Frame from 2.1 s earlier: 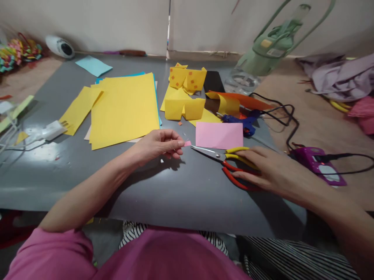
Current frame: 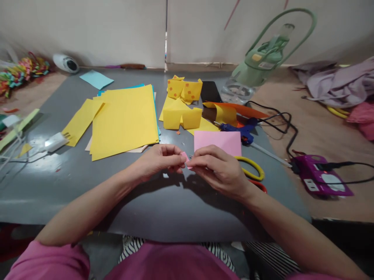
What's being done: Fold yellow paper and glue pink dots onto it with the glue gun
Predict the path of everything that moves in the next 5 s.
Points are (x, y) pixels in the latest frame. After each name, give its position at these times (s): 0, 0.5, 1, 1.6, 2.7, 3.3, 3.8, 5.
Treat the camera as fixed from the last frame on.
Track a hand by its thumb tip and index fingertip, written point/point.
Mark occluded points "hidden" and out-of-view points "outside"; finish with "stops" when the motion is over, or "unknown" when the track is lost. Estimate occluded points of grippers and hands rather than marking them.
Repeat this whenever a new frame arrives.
small pink paper piece: (186, 159) (187, 159) (186, 159) (190, 164) (193, 161) (193, 164) (190, 162) (187, 163)
left hand: (190, 158)/(185, 161) (191, 161)/(187, 162) (187, 162)/(187, 162) (193, 167)/(190, 168) (196, 164)/(194, 165) (198, 165)/(194, 172) (190, 163)/(189, 169) (191, 166)/(186, 167)
right hand: (192, 164)/(187, 166) (188, 160)/(191, 163) (188, 159)/(191, 160) (189, 160)/(192, 163) (193, 158)/(195, 161) (192, 161)/(197, 164) (191, 160)/(192, 162) (195, 168)/(186, 169)

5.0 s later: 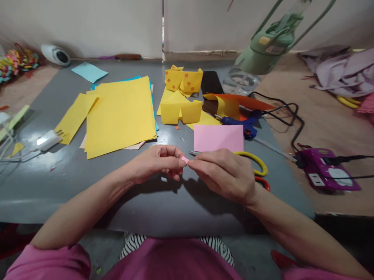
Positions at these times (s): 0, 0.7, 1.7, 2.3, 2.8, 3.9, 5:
right hand: (194, 166)/(184, 167) (190, 165)/(184, 167) (190, 163)/(190, 163) (189, 160)/(191, 161) (190, 168)/(191, 164) (188, 161)/(192, 162) (189, 159)/(193, 162)

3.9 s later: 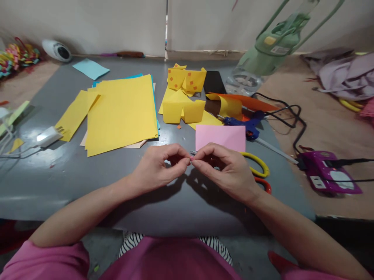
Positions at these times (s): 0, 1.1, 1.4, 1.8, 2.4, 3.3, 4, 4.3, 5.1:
red and yellow handled scissors: (245, 167) (245, 167) (245, 167) (245, 167) (245, 167) (245, 167) (233, 166) (240, 169) (216, 183)
small pink paper piece: (191, 159) (192, 159) (190, 160) (191, 156) (191, 156) (191, 156) (187, 152) (179, 133) (176, 127)
left hand: (189, 160)/(190, 162) (190, 160)/(189, 163) (191, 159)/(188, 163) (186, 156)/(186, 159) (186, 156)/(186, 159) (190, 158)/(190, 156) (187, 144)/(181, 146) (179, 135)/(179, 131) (176, 129)/(176, 124)
right hand: (190, 161)/(194, 162) (192, 159)/(195, 162) (189, 165)/(189, 162) (192, 157)/(192, 159) (193, 156)/(195, 160) (193, 154)/(193, 159) (251, 177)/(238, 167) (245, 184)/(236, 170) (248, 198)/(202, 191)

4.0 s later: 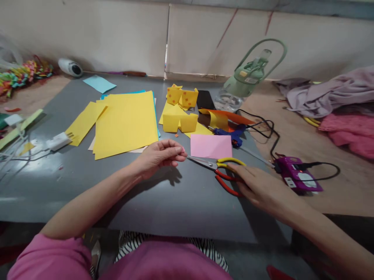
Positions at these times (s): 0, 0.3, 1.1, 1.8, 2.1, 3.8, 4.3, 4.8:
red and yellow handled scissors: (222, 169) (227, 169) (207, 175) (210, 178) hidden (211, 182) (214, 184) (217, 186)
small pink paper piece: (184, 155) (178, 139) (176, 135) (176, 137) (176, 138) (181, 146) (183, 150) (183, 152)
left hand: (184, 148)/(180, 150) (178, 141)/(178, 138) (175, 136)/(175, 133) (176, 138)/(177, 134) (177, 138)/(177, 135) (180, 143)/(180, 139) (184, 150)/(181, 149) (185, 150)/(181, 154)
right hand: (238, 178)/(226, 170) (232, 183)/(225, 172) (229, 185)/(197, 187) (231, 187)/(200, 188) unknown

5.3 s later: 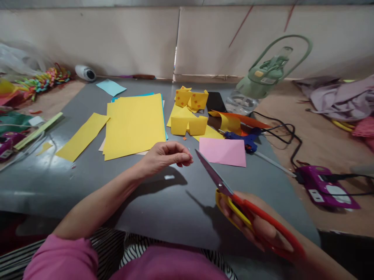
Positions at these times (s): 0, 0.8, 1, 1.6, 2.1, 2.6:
red and yellow handled scissors: (232, 198) (216, 175) stops
left hand: (193, 156)/(189, 159) (191, 162)/(191, 164) (189, 163)/(188, 165) (187, 161)/(187, 162) (196, 162)/(193, 159) (192, 155)/(187, 157)
right hand: (227, 215)/(222, 213) (194, 163)/(193, 161) (194, 165)/(194, 165) (194, 163)/(193, 164) (195, 154)/(198, 159) (197, 167)/(196, 161)

